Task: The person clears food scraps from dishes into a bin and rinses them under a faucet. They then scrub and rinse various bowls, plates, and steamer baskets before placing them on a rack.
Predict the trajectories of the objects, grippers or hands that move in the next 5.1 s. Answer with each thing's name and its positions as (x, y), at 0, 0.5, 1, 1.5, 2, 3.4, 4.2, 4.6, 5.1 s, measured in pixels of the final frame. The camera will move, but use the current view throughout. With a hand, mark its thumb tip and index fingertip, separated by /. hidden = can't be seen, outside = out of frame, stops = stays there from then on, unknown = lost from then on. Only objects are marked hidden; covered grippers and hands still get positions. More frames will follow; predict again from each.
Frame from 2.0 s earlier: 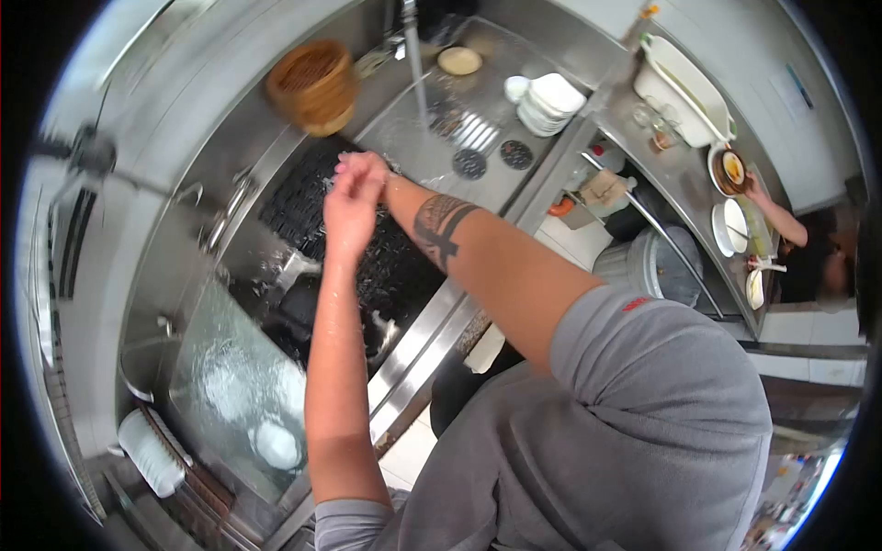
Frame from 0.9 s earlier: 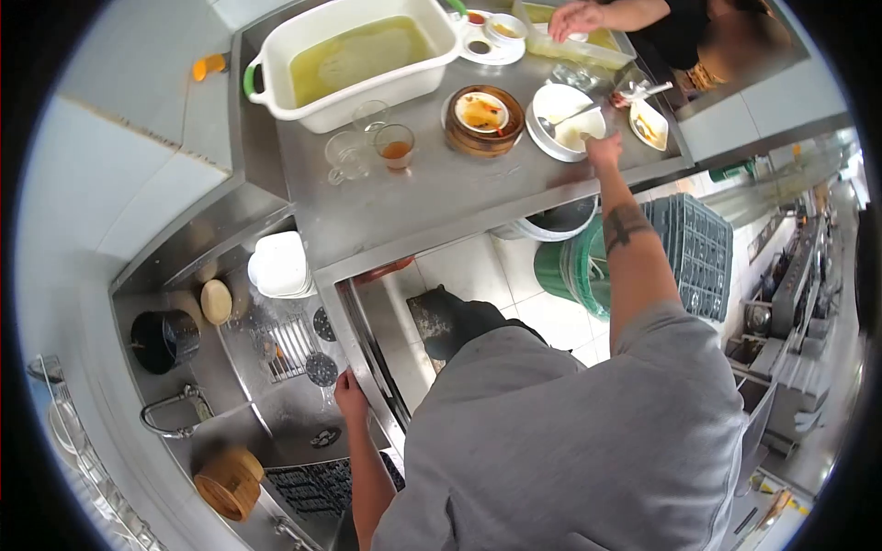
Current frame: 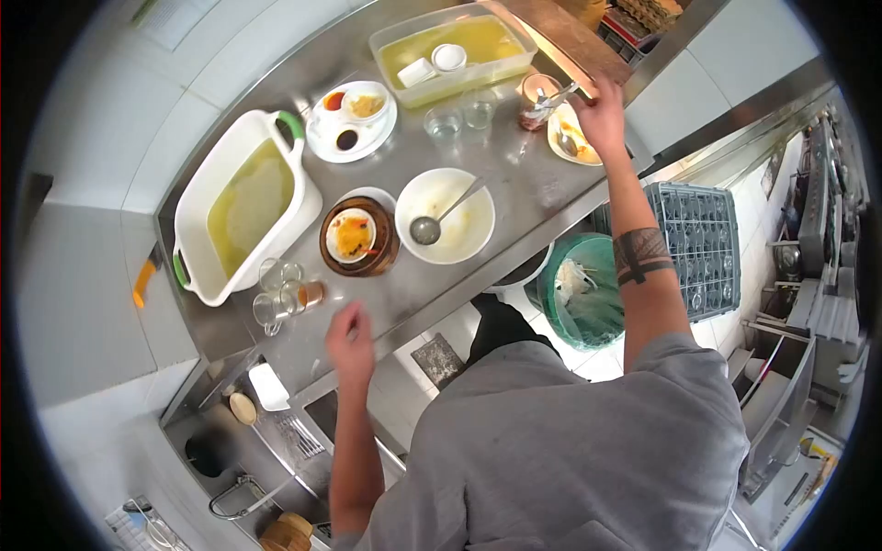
small metal spoon: (550, 102) (560, 95) (336, 120) hidden hidden hidden hidden hidden hidden
small metal spoon: (555, 95) (567, 73) (426, 90) hidden hidden hidden hidden hidden hidden
tall glass with red residue: (536, 103) (536, 103) (536, 103) (536, 103) (536, 103) (613, 304) (608, 320) (615, 330) (621, 339)
short clear glass: (442, 127) (442, 127) (442, 127) (442, 127) (446, 119) (374, 159) stops
metal tablespoon: (566, 142) (566, 142) (566, 142) (566, 142) (566, 142) (566, 142) (560, 121) (369, 181) (267, 476)
left hand: (362, 310)/(358, 300) (538, 102)/(541, 94) (312, 148)/(311, 139) (235, 213)/(217, 208) (465, 115)/(470, 96) (522, 150)/(528, 140) (539, 116)/(540, 114) (350, 204)/(348, 206) (262, 472)/(266, 468)
right hand: (576, 90)/(587, 73) (582, 57)/(579, 54) (498, 58)/(493, 63) (290, 169)/(287, 161) (556, 91)/(573, 82) (637, 281)/(618, 275) (623, 297)/(618, 297) (600, 312)/(600, 301) (583, 338)/(584, 332)

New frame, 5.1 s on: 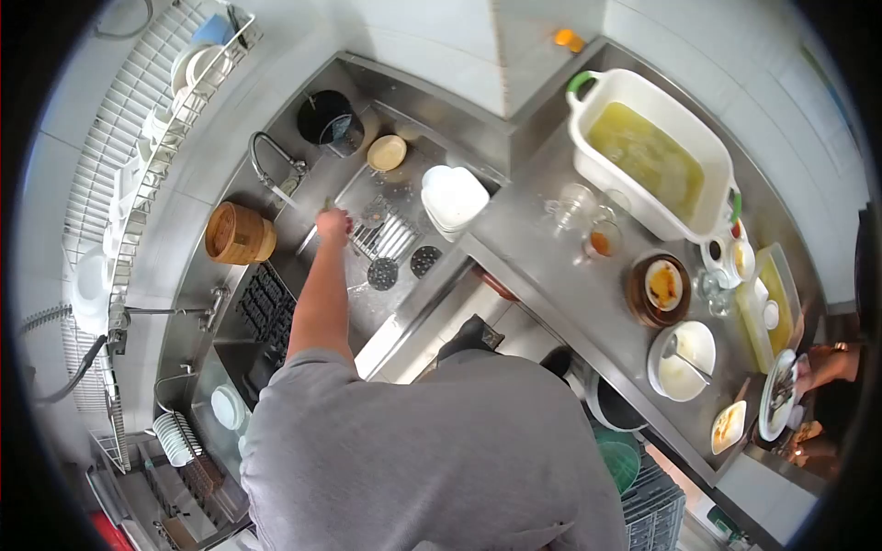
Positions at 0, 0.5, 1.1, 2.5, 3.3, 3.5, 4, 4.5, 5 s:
metal soup ladle: (684, 358) (684, 358) (684, 358) (684, 358) (684, 358) (680, 356) (722, 351) hidden hidden
tall glass with red residue: (572, 514) (572, 526) (563, 532) (676, 394) (547, 168) (548, 158) (545, 166) stops
metal tablespoon: (329, 205) (310, 199) (311, 222) hidden hidden hidden hidden hidden hidden
bunch of metal cutlery: (781, 390) (781, 390) (781, 390) (781, 390) (781, 390) (781, 390) (781, 390) (739, 356) (750, 350)
left hand: (335, 200)/(342, 204) (316, 199)/(315, 193) (324, 187)/(325, 191) (581, 156)/(583, 153) (553, 198)/(546, 170) (552, 195)/(547, 169) (509, 235)/(505, 214) (526, 267)/(516, 253) (486, 263)/(483, 256)
right hand: (596, 494)/(596, 491) (597, 513)/(594, 508) (582, 524)/(583, 524) (651, 393)/(690, 381) (617, 314)/(635, 297) (685, 371)/(693, 355) (734, 383)/(742, 358) (735, 361)/(739, 351) (762, 357)/(760, 348)

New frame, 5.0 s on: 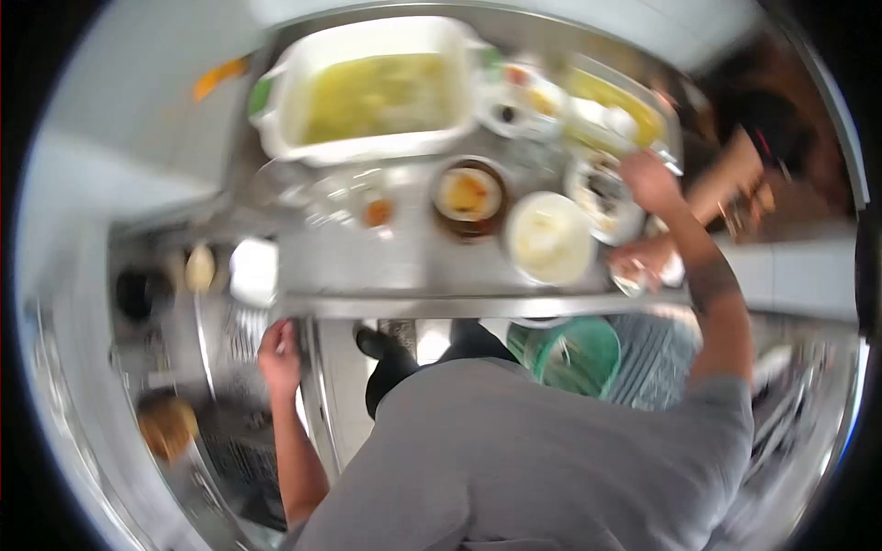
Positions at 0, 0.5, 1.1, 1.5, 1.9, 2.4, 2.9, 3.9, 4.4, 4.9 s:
bunch of metal cutlery: (609, 179) (213, 351) (197, 371) (203, 378) (209, 367) (203, 377) (208, 375) (202, 387) (186, 362) (263, 205)
left hand: (288, 324)/(285, 319) (187, 354)/(195, 341) (175, 380)/(175, 371) (165, 376)/(168, 365) (173, 364)/(170, 360) (190, 366)/(190, 362) (178, 381)/(174, 370) (171, 381)/(168, 365) (170, 358)/(172, 350) (189, 362)/(191, 363)
right hand: (629, 175)/(621, 168) (220, 340)/(214, 336) (193, 374)/(192, 369) (192, 388)/(194, 387) (196, 370)/(195, 367) (204, 385)/(206, 385) (204, 381)/(205, 379) (196, 391)/(196, 388) (194, 375)/(196, 368) (237, 209)/(239, 214)

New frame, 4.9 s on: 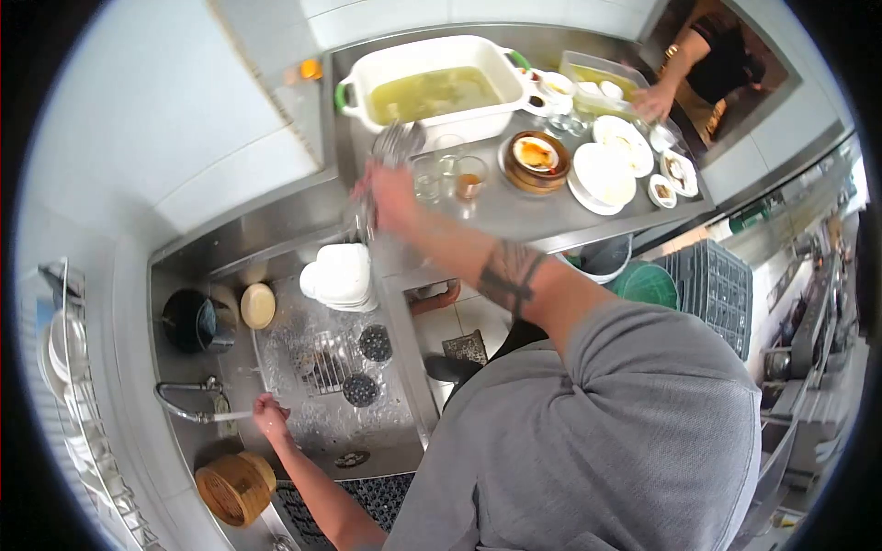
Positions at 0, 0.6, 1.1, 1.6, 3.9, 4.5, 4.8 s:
large white bowl: (604, 175) (604, 175) (627, 164) (642, 115) (382, 413) stops
round white plate: (590, 201) (591, 194) (592, 188) (573, 191) (337, 361) (322, 422) (330, 421)
bunch of metal cutlery: (389, 158) (518, 77) hidden hidden hidden hidden hidden
left hand: (266, 389)/(268, 390) (491, 227)/(488, 228) (591, 188)/(580, 191) (548, 203)/(524, 186) (330, 391)/(325, 386) (323, 436)/(321, 430) (356, 435)/(353, 439)
right hand: (363, 161)/(365, 166) (563, 97)/(566, 86) (648, 176)/(644, 178) (657, 134)/(650, 124) (671, 289)/(663, 288) (601, 253)/(601, 257) (571, 295)/(571, 294)

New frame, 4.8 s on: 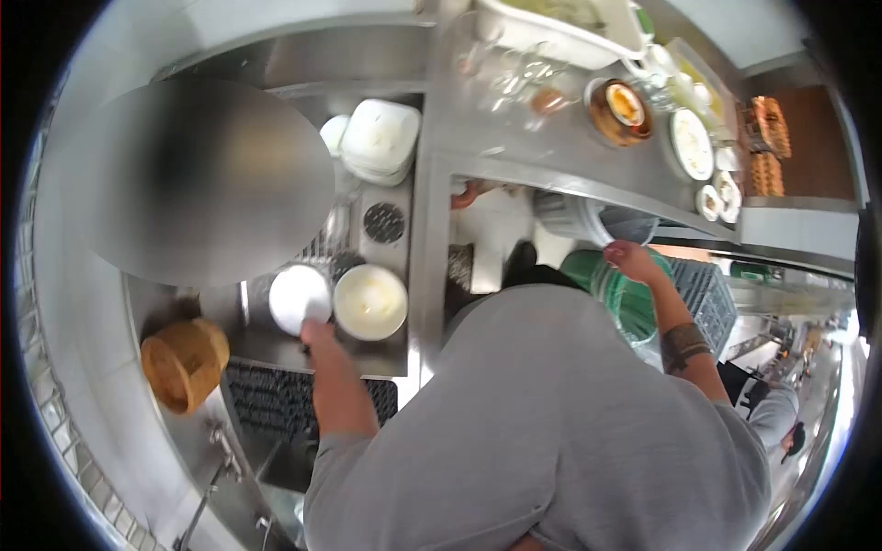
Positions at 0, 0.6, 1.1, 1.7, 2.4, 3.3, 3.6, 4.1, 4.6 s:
round white plate: (300, 298) (311, 294) (322, 289) (305, 296) (265, 301) (287, 300) stops
white oval plate: (692, 143) (692, 143) (691, 144) (711, 129) (300, 256) (289, 330) stops
left hand: (324, 320)/(320, 323) (312, 294)/(313, 295) (331, 295)/(327, 303) (311, 309)/(315, 313) (254, 325)/(251, 327) (223, 255)/(227, 249) (231, 241)/(236, 258) (549, 102)/(540, 104) (695, 189)/(691, 188)
right hand: (609, 250)/(607, 248) (702, 194)/(691, 189) (689, 156)/(686, 156) (743, 153)/(737, 143) (301, 236)/(295, 221) (240, 265)/(238, 261) (510, 152)/(509, 151) (720, 211)/(721, 194) (734, 217)/(738, 199)

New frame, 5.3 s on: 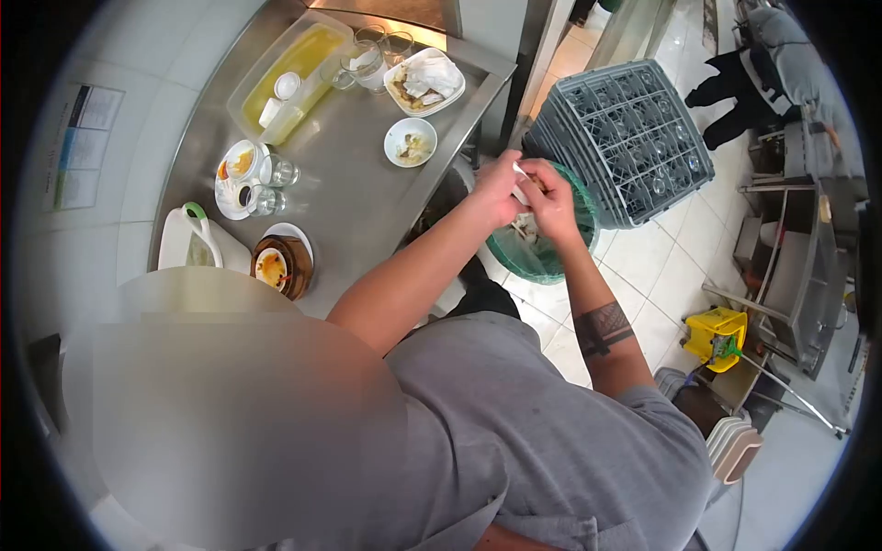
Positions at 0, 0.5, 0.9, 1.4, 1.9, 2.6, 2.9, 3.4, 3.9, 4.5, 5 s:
small square white sauce dishes: (521, 182) (485, 172) (261, 329) (318, 506) (317, 515) (345, 522) (340, 519) (332, 515) (313, 523) (314, 527) (227, 457)
small round white bowl: (411, 142) (411, 142) (399, 140) (338, 156) (282, 459) (324, 519) (322, 515) (326, 513) (284, 442) (283, 425) (283, 425)
left hand: (514, 147)/(531, 155) (486, 140)/(498, 154) (275, 284)/(294, 261) (318, 508)/(319, 498) (318, 507)/(317, 500) (344, 505)/(340, 499) (324, 508)/(320, 502) (325, 502)/(322, 496) (315, 511)/(312, 503) (319, 525)/(316, 512) (284, 464)/(285, 461)
right hand: (519, 175)/(522, 168) (561, 180)/(566, 176) (382, 171)/(380, 120) (331, 202)/(304, 164) (291, 477)/(267, 477) (318, 532)/(327, 527) (312, 527)/(323, 524) (317, 524)/(323, 516) (292, 451)/(275, 450) (322, 521)/(324, 516) (251, 427)/(238, 421)

